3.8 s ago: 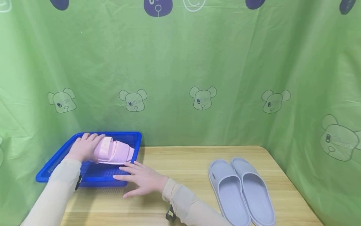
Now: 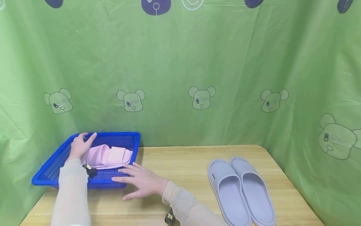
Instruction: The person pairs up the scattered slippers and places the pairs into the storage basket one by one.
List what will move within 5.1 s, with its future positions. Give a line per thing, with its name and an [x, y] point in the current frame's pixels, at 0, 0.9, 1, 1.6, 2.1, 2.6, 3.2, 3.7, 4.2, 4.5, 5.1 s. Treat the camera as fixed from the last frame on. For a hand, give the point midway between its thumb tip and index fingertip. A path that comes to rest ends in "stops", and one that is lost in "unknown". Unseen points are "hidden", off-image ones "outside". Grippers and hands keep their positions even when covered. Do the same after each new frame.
left hand: [101, 133] [102, 129] [102, 127] [104, 124] [107, 122] [111, 124] [121, 127] [129, 132] [140, 137] [145, 140] [158, 145]

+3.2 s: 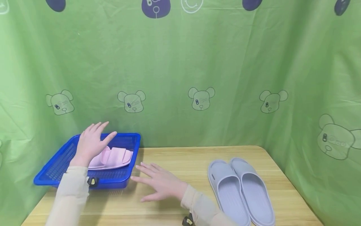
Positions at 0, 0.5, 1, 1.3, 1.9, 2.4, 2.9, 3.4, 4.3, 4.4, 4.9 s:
left hand: [121, 127] [130, 133] [140, 138] [145, 141] [158, 146] [169, 150] [181, 153] [191, 157] [209, 164] [211, 165] [217, 167]
right hand: [146, 188] [155, 187] unknown

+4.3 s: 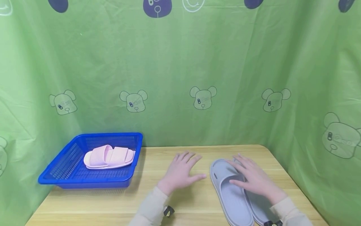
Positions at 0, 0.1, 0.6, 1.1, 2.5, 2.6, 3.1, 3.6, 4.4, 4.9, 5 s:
gray slipper: [231, 191] [231, 191] [231, 191] [231, 191] [231, 190] [231, 190] [231, 190] [230, 190] [225, 190] [222, 188] [221, 187]
gray slipper: [256, 198] [256, 198] [256, 198] [256, 198] [255, 187] stops
left hand: [212, 164] [213, 165] [220, 166] [225, 167] [234, 171] [235, 171] [235, 171] [235, 171] [232, 169] [228, 166] [227, 165]
right hand: [237, 169] [238, 169] [244, 168] [249, 167] [251, 166] [251, 166] [250, 166] [250, 166] [248, 164] stops

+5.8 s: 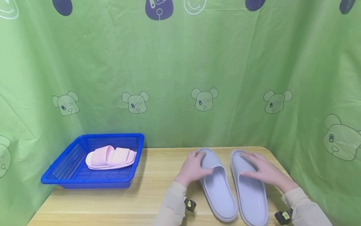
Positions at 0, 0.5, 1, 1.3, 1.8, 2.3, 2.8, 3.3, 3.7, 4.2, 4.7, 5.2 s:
gray slipper: [216, 183] [213, 176] [208, 170] [205, 166] [199, 161] [194, 156] [191, 152] [189, 151] [188, 151] [188, 150] [191, 150] [195, 151]
gray slipper: [250, 186] [249, 184] [247, 180] [246, 177] [244, 170] [243, 164] [241, 161] [237, 157] [236, 157] [235, 156] [234, 157] [231, 158]
left hand: [217, 159] [211, 156] [204, 152] [200, 150] [194, 147] [188, 145] [185, 143] [185, 143] [184, 143] [183, 142] [187, 143] [190, 143]
right hand: [249, 161] [249, 159] [252, 156] [255, 154] [256, 149] [259, 146] [261, 145] [258, 144] [257, 146] [257, 146] [255, 147] [251, 147]

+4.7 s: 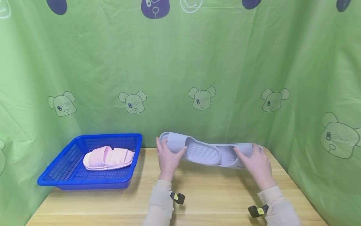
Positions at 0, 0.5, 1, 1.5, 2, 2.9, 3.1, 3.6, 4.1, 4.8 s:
gray slipper: [190, 149] [193, 150] [196, 150] [199, 151] [199, 152] [201, 152] [201, 152] [202, 152] [204, 152] [210, 152]
left hand: [185, 142] [188, 142] [191, 144] [193, 145] [193, 144] [194, 145] [194, 145] [195, 145] [198, 146] [203, 146]
right hand: [253, 145] [249, 146] stops

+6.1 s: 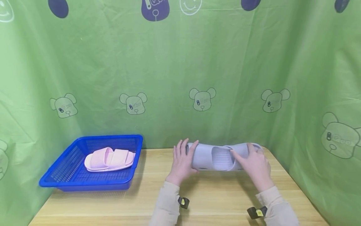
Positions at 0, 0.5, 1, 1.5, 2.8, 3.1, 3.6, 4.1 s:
right hand: [248, 146] [250, 145] [250, 145] [250, 145] [242, 151] [245, 155] stops

